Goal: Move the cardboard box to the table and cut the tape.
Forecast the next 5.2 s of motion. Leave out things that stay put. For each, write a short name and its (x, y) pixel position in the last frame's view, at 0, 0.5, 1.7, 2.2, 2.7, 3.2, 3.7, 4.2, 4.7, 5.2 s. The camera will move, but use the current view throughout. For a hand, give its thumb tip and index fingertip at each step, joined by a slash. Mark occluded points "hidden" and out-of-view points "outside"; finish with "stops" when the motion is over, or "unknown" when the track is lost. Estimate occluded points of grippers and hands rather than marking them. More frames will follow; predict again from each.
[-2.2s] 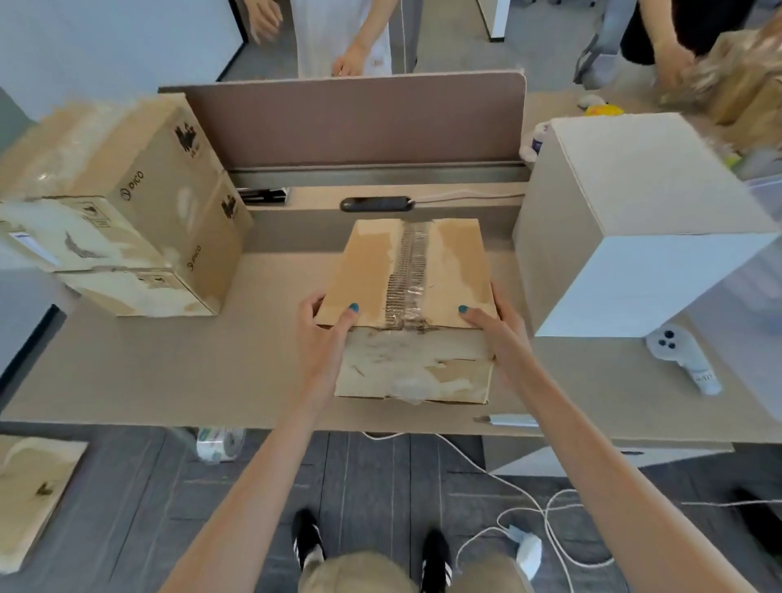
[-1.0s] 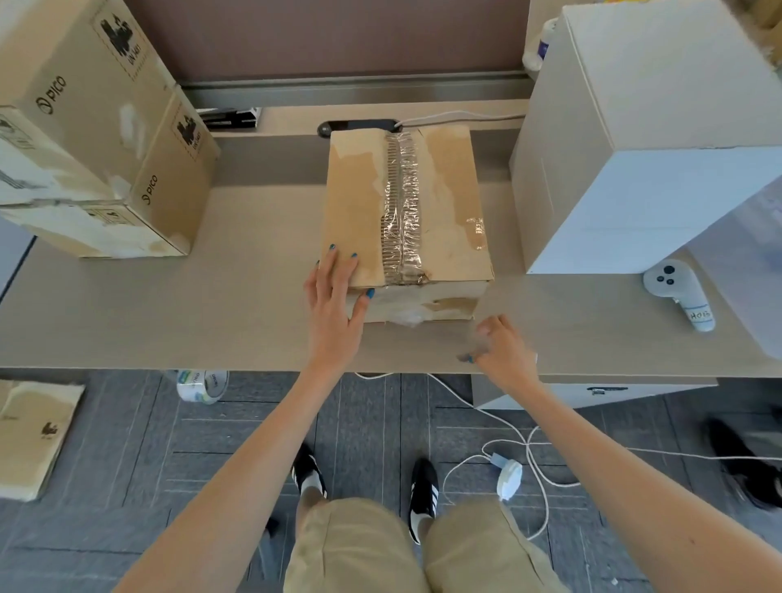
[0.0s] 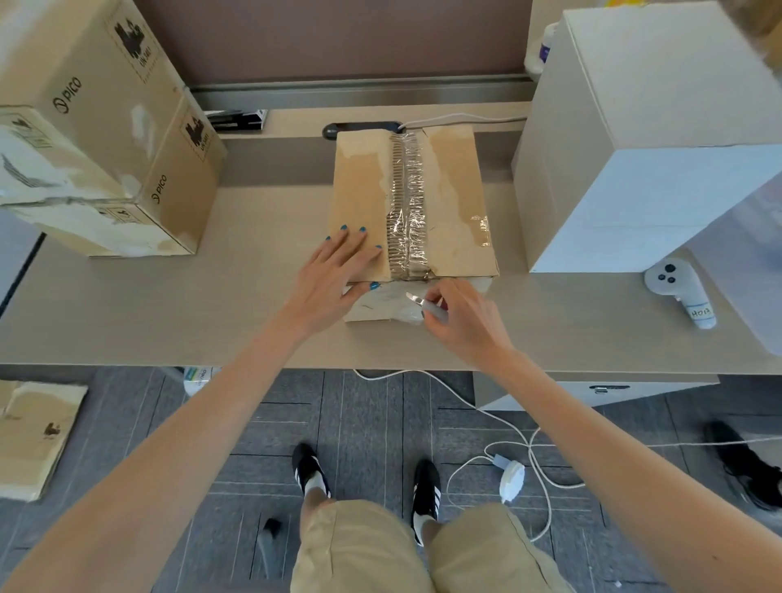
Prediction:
taped brown cardboard box: (413, 223) (411, 220) (411, 221) (409, 219) (410, 217) (412, 220) (389, 237) (381, 247) stops
white utility knife: (433, 308) (413, 298) (441, 292) (434, 220) (412, 128) (400, 84) (403, 99) (409, 91) (406, 83) (401, 97)
left hand: (369, 281)/(371, 249) (363, 280)/(370, 251) (363, 275)/(368, 255) (372, 239)/(374, 226) (385, 175)/(379, 158) (384, 162)/(375, 139) (376, 173)/(372, 150) (370, 156)/(367, 153) (372, 151)/(372, 147) (372, 152)/(371, 148)
right hand: (431, 305)/(433, 301) (414, 294)/(421, 296) (448, 296)/(452, 298) (431, 226)/(438, 226) (417, 157)/(423, 158) (412, 119)/(417, 123) (417, 133)/(414, 141) (419, 145)/(410, 139) (420, 129)/(411, 128) (418, 134)/(405, 143)

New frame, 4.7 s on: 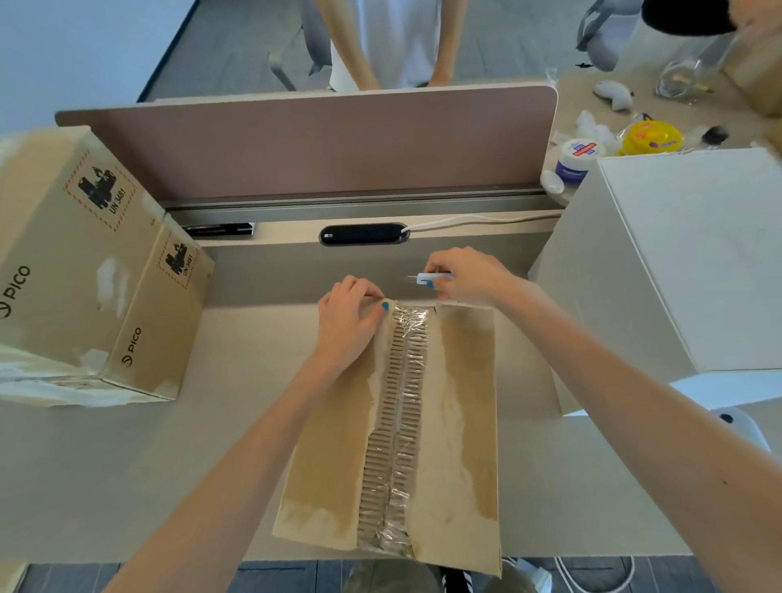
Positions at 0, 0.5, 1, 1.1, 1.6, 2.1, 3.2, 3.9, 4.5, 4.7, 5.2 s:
taped brown cardboard box: (398, 428) (398, 428) (397, 426) (397, 426) (395, 430) (394, 387) (398, 357) (397, 357) (395, 381) stops
white utility knife: (431, 280) (423, 291) (428, 291) (428, 291) (442, 292) (415, 279) (378, 269) (389, 321) (404, 433) (410, 470) (412, 502)
left hand: (382, 303)/(382, 299) (382, 301)/(381, 301) (376, 300)/(381, 301) (378, 299)/(381, 301) (378, 300)/(382, 301) (360, 274)/(364, 276) (349, 254)/(349, 255) (351, 300)/(356, 274) (379, 468)/(365, 403) (368, 456)/(361, 407) (362, 448)/(359, 399)
right hand: (438, 281)/(427, 277) (434, 281)/(420, 291) (433, 279)/(421, 290) (433, 282)/(420, 289) (449, 280)/(441, 286) (432, 273)/(426, 273) (386, 270)/(387, 260) (401, 321)/(398, 308) (417, 416)/(412, 401) (420, 452)/(414, 427) (429, 482)/(420, 458)

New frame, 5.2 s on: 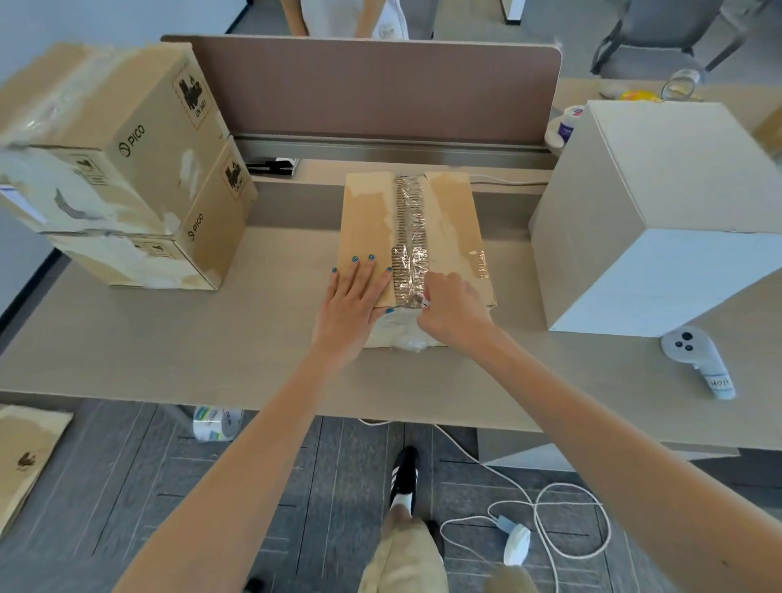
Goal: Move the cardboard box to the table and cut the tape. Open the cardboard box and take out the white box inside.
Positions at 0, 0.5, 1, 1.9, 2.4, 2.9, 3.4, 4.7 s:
white utility knife: (424, 302) (429, 311) (452, 374) (478, 407) stops
left hand: (381, 306)/(381, 275) (382, 310)/(379, 270) (384, 322)/(394, 292) (388, 312)/(394, 284) (395, 299)/(381, 270) (373, 276)/(387, 272) (389, 279)/(380, 277) (411, 258)/(395, 230)
right hand: (436, 306)/(430, 294) (440, 314)/(437, 301) (456, 373)/(461, 372) (457, 351)/(460, 341) (443, 301)/(443, 284) (443, 300)/(444, 287) (444, 285)/(442, 275) (459, 255)/(455, 239)

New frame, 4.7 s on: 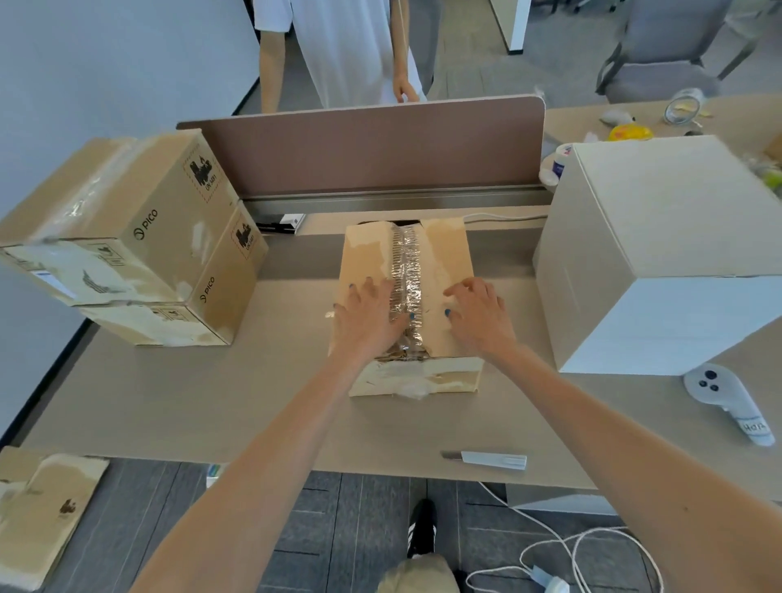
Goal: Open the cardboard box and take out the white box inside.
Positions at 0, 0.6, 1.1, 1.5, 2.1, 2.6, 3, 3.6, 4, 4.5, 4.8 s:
left hand: (406, 312)/(389, 285) (411, 254)/(382, 239) (394, 247)/(388, 237) (345, 210)/(355, 191) (343, 244)/(334, 225) (367, 243)/(357, 227) (363, 239)/(352, 224) (355, 269)/(346, 244) (358, 312)/(337, 283) (360, 338)/(329, 315) (360, 339)/(330, 316)
right hand: (453, 307)/(448, 290) (438, 259)/(432, 240) (426, 246)/(426, 229) (423, 243)/(427, 228) (401, 241)/(422, 217) (420, 238)/(428, 218) (424, 218)/(422, 204) (402, 274)/(412, 240) (400, 316)/(441, 276) (409, 341)/(451, 303) (409, 337)/(451, 299)

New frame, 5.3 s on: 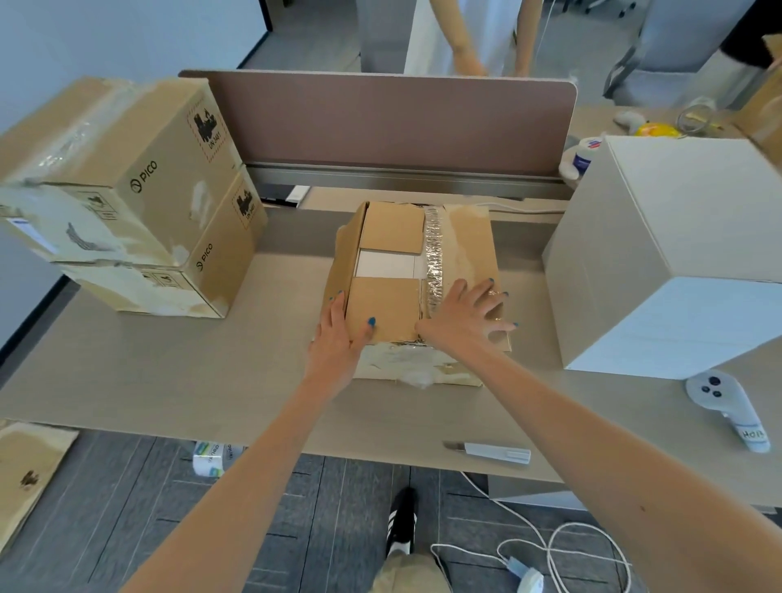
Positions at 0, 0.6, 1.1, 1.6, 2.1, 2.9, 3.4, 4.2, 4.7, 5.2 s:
taped brown cardboard box: (424, 293) (423, 296) (425, 294) (426, 288) (428, 302) (413, 304) (402, 290) (401, 294) (399, 279) (404, 281)
left hand: (371, 320)/(340, 294) (375, 316)/(350, 281) (389, 303)/(375, 274) (396, 282)/(384, 266) (372, 328)/(384, 301) (369, 362)/(357, 299) (357, 328)/(347, 284) (374, 252)/(373, 225) (374, 192)/(389, 184) (375, 193)/(376, 170)
right hand: (428, 330)/(462, 289) (503, 296)/(498, 282) (475, 317)/(487, 287) (474, 289)/(477, 272) (453, 328)/(454, 334) (450, 368)/(456, 307) (427, 349)/(438, 289) (423, 252)/(430, 230) (430, 200)/(432, 201) (458, 170)/(453, 115)

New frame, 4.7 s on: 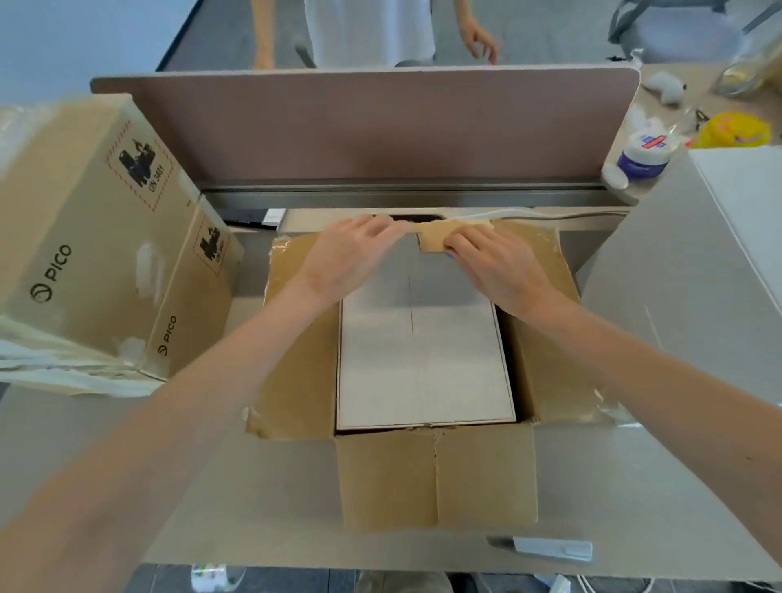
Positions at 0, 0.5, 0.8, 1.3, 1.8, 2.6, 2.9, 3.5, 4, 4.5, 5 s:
taped brown cardboard box: (425, 361) (423, 324) (418, 321) (425, 341) (429, 363) (471, 476) stops
white box: (422, 333) (422, 333) (422, 333) (422, 333) (422, 333) (417, 334) (422, 335) (426, 334) (426, 332) (432, 321) (588, 235)
left hand: (380, 240)/(400, 230) (377, 227)/(374, 194) (379, 240)/(370, 210) (389, 252)/(377, 234) (388, 283)/(378, 252) (400, 368)/(373, 354) (379, 361)/(358, 359) (385, 354)/(355, 335) (417, 395)/(376, 347) (412, 374)/(375, 332) (585, 320)/(495, 217)
right hand: (455, 248)/(456, 246) (483, 193)/(478, 123) (460, 228)/(467, 196) (468, 241)/(465, 237) (465, 272)/(471, 242) (494, 368)/(501, 335) (497, 367)/(503, 326) (493, 381)/(512, 369) (455, 394)/(506, 358) (487, 375)/(528, 318) (757, 321)/outside

